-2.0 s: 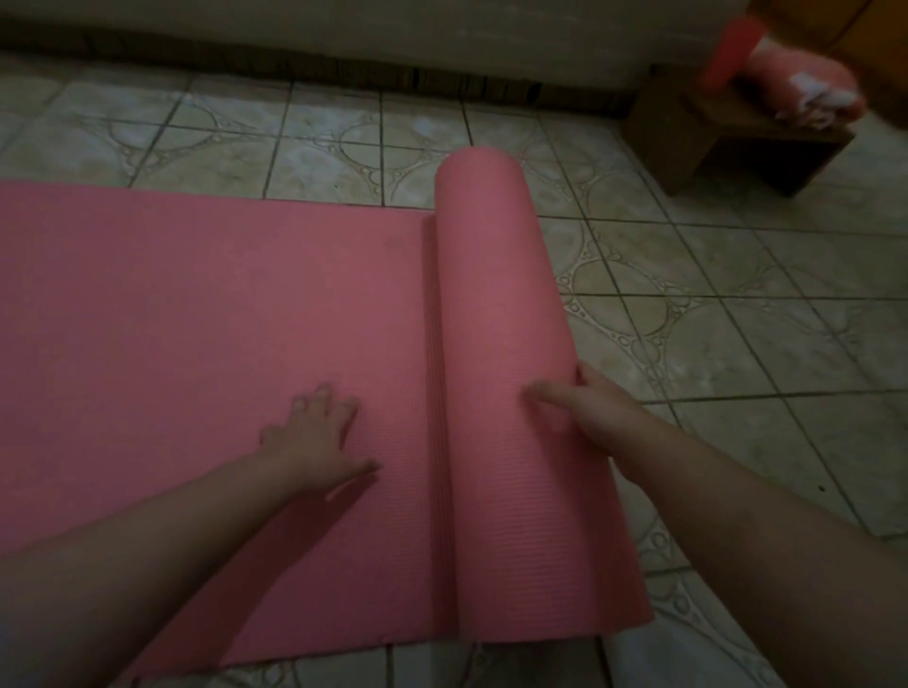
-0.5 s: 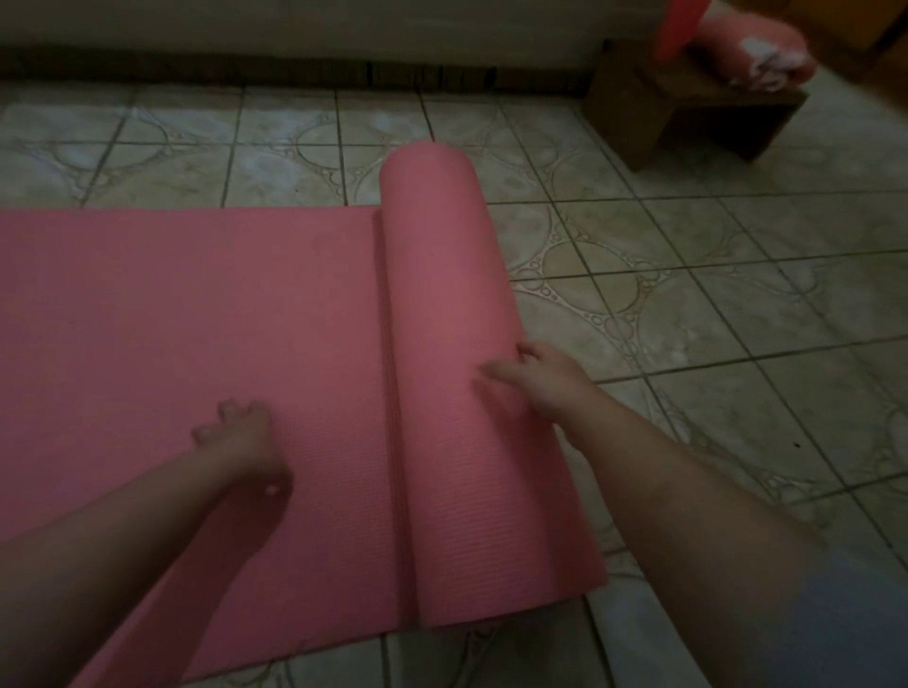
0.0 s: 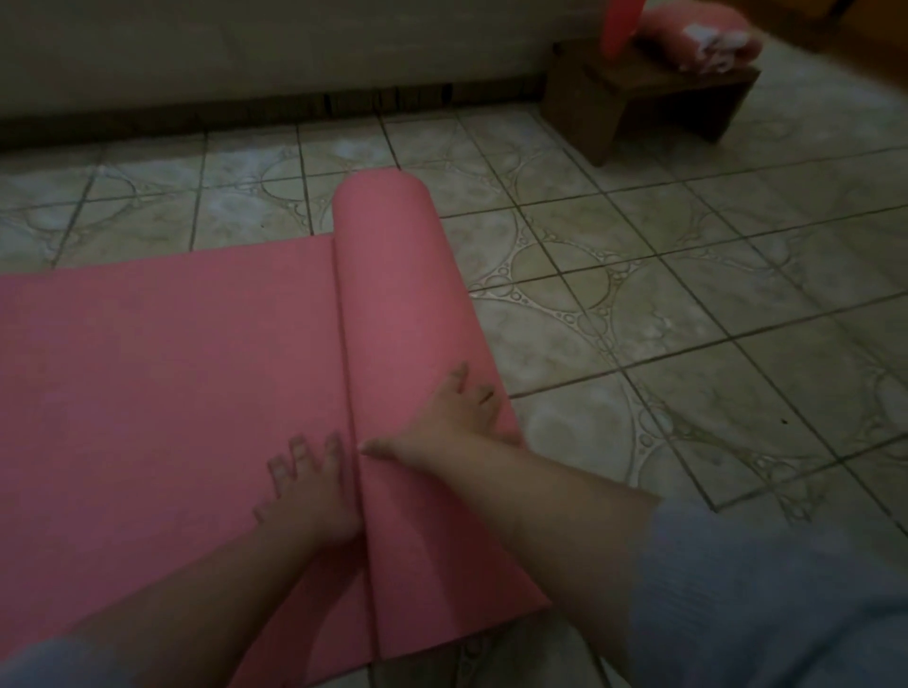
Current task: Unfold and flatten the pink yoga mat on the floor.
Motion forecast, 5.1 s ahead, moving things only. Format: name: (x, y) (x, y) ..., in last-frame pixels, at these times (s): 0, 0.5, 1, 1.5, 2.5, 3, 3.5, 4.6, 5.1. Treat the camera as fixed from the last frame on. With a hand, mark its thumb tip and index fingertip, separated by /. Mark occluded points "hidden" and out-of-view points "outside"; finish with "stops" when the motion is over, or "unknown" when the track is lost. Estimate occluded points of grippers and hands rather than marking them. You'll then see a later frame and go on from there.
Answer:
pink yoga mat: (277, 411) (331, 400) (328, 403) (282, 427) (336, 411) (327, 407) (341, 403) (370, 403) (377, 391)
left hand: (372, 500)/(330, 429) (404, 523)/(331, 425) (403, 526)/(328, 427) (358, 508)/(276, 451) (429, 515)/(368, 444) (387, 520)/(328, 452) (387, 519)/(330, 451) (493, 492)/(427, 423) (503, 529)/(430, 416)
right hand: (359, 448)/(469, 362) (490, 414)/(544, 355) (483, 434)/(543, 341) (470, 461)/(521, 361) (546, 423)/(569, 372) (519, 417)/(557, 366) (524, 401)/(596, 349) (551, 424)/(623, 341) (536, 450)/(585, 329)

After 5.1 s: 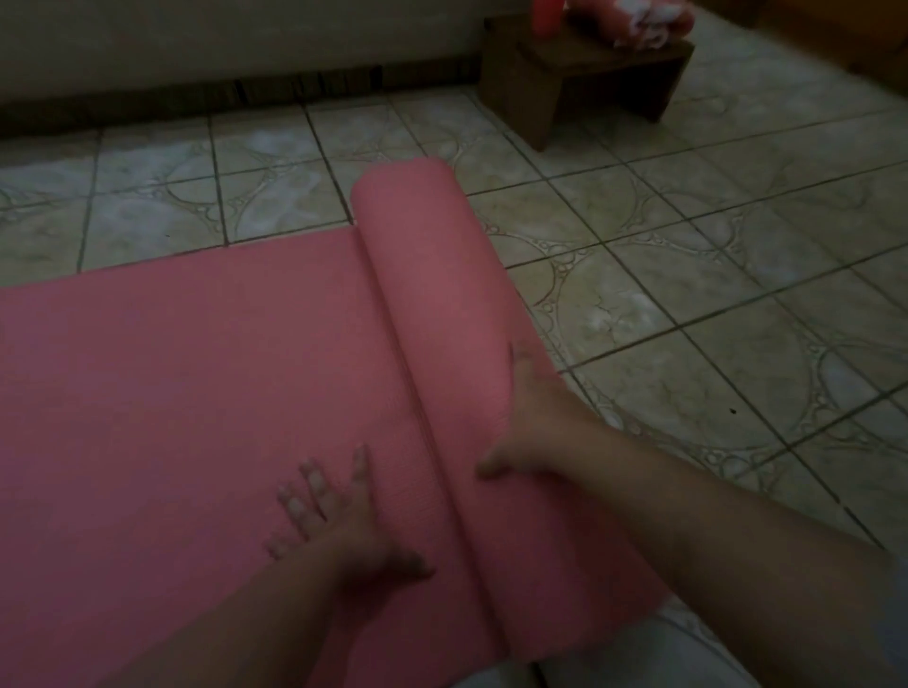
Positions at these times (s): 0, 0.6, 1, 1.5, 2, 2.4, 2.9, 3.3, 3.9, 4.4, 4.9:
pink yoga mat: (284, 426) (291, 419) (295, 416) (309, 414) (316, 409) (317, 416) (343, 413) (354, 398) (358, 389) (360, 396) (379, 392)
left hand: (441, 564)/(355, 443) (443, 564)/(353, 440) (442, 563)/(357, 440) (452, 526)/(354, 441) (446, 515)/(367, 434) (447, 516)/(366, 434) (553, 517)/(487, 433) (562, 547)/(492, 430) (562, 549)/(493, 429) (557, 546)/(489, 430) (557, 542)/(488, 427)
right hand: (470, 475)/(519, 333) (448, 452)/(533, 341) (514, 437)/(555, 326) (601, 396)/(650, 319) (577, 422)/(640, 329) (566, 453)/(580, 339) (594, 438)/(627, 329) (631, 396)/(683, 316) (616, 409)/(613, 379) (738, 347)/(751, 300) (522, 413)/(534, 369)

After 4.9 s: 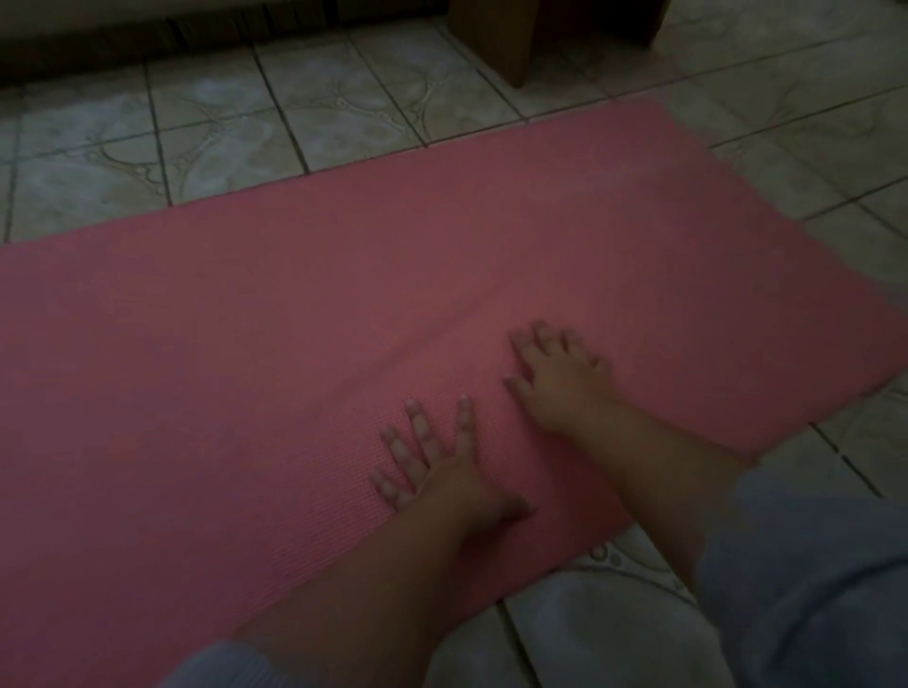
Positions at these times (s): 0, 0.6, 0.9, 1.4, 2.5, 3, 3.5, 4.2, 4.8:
pink yoga mat: (340, 362) (275, 409) (262, 407) (274, 409) (277, 384) (278, 394) (283, 395) (292, 397) (318, 401)
left hand: (538, 510)/(461, 393) (169, 626)/(167, 514) (53, 655)/outside (67, 668)/outside (167, 569)/(110, 465) (169, 563)/(93, 469) (170, 566)/(109, 467) (174, 599)/(126, 477) (165, 441)/(109, 365)
right hand: (500, 376)/(513, 328) (413, 425)/(453, 377) (161, 600)/(231, 436) (261, 595)/(325, 423) (279, 540)/(304, 399) (313, 536)/(345, 397) (322, 528)/(346, 389) (346, 548)/(367, 410) (355, 395)/(389, 336)

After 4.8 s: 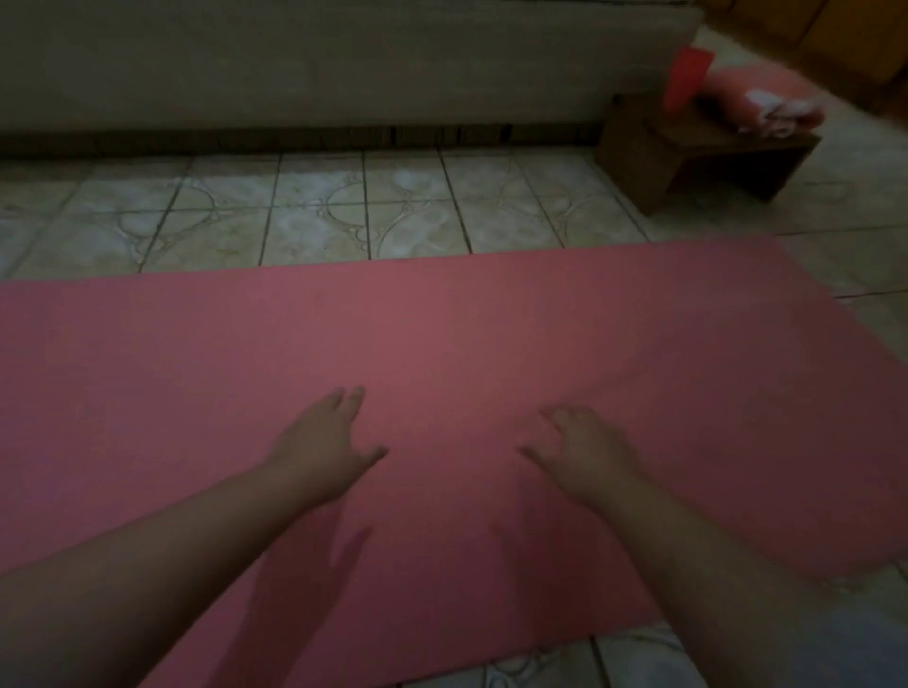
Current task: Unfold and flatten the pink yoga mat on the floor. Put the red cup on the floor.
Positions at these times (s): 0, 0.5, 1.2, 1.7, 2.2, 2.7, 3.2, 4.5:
folded orange towel: (763, 98) (763, 98) (763, 98) (763, 98) (763, 98) (763, 98) (763, 98) (745, 107)
left hand: (386, 437)/(356, 374) outside unknown
right hand: (519, 440)/(542, 400) outside unknown

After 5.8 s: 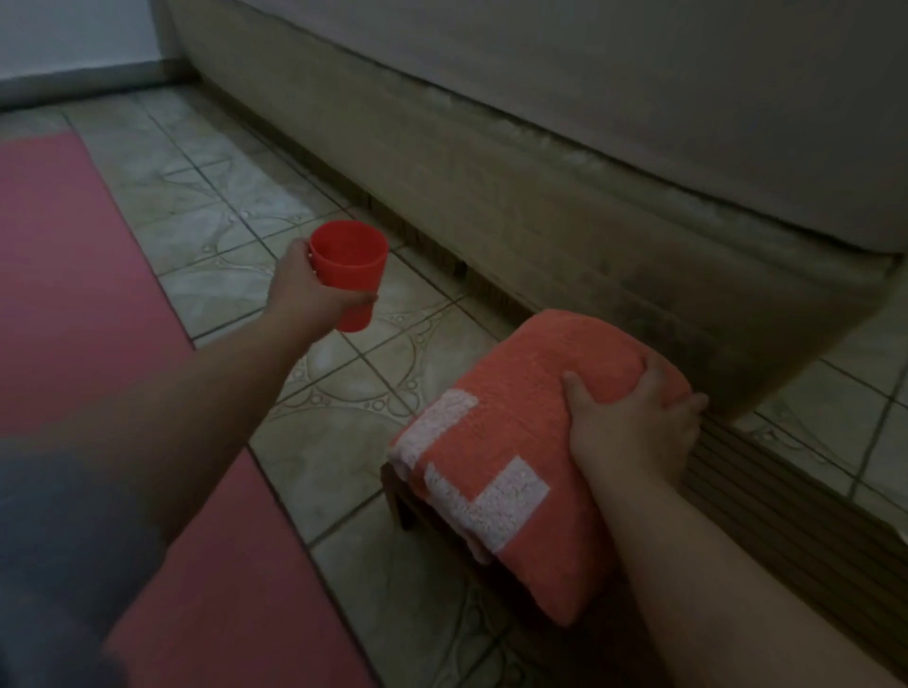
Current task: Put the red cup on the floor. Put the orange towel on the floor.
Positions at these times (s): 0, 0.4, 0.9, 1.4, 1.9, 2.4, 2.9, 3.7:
red plastic cup: (349, 272) (333, 306) (346, 324) stops
folded orange towel: (539, 447) (532, 451) (521, 449) (524, 447) (527, 439) (516, 429) (356, 262) (360, 441)
left hand: (375, 298)/(330, 249) (351, 323)/(317, 287) (369, 344)/(303, 304) (408, 422)/(404, 411) (531, 481)/(381, 375) (509, 466)/(476, 423) (302, 309)/(276, 252) (322, 487)/(254, 449)
right hand: (570, 366)/(660, 347) (563, 369)/(647, 349) (561, 370)/(645, 350) (584, 370)/(686, 370) (597, 358)/(674, 345) (585, 329)/(619, 328) (451, 279)/(459, 265) (420, 377)/(423, 370)

